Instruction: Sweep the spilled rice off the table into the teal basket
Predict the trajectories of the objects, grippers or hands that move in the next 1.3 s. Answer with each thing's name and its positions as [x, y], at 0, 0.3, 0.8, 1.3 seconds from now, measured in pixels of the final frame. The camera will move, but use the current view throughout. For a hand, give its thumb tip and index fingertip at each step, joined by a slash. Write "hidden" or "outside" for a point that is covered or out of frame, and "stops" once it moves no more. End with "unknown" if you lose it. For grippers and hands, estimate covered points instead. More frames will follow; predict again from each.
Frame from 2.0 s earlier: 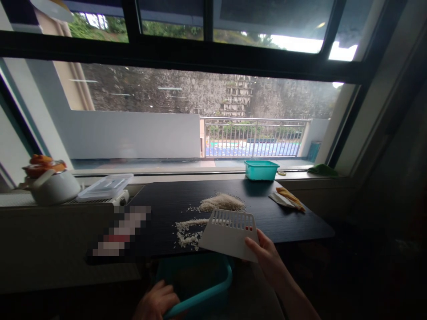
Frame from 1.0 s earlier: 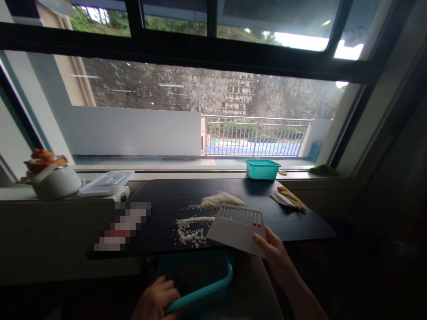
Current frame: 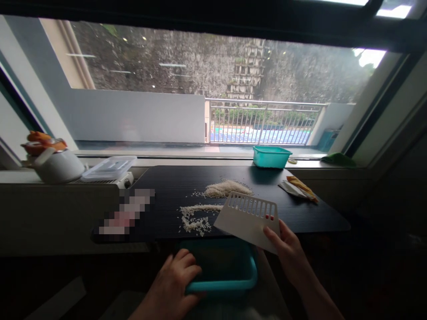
left hand: [200, 291]/[204, 281] [198, 284]/[202, 274] [204, 231]/[212, 229] [202, 225]/[209, 226]

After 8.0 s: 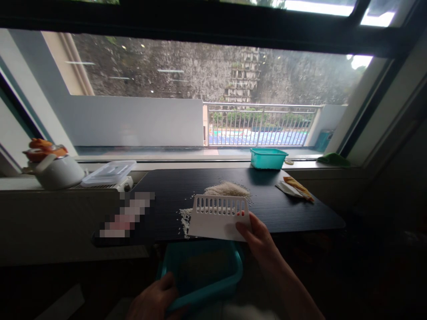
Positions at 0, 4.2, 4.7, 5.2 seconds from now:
white slotted plastic scraper: [220, 218] [223, 209] [223, 214] [219, 221]

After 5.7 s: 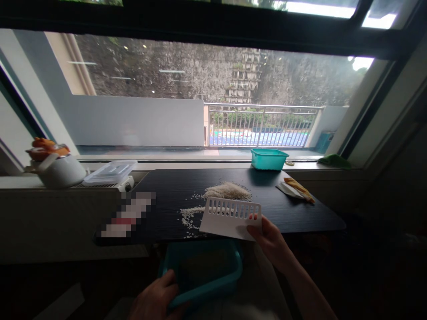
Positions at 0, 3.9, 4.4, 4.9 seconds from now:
white slotted plastic scraper: [232, 219] [272, 216] [270, 217] [265, 223]
teal plastic basket: [202, 272] hidden hidden [216, 270]
right hand: [249, 225]/[247, 220] [288, 225]/[287, 219] [287, 226]/[284, 219] [286, 232]/[280, 223]

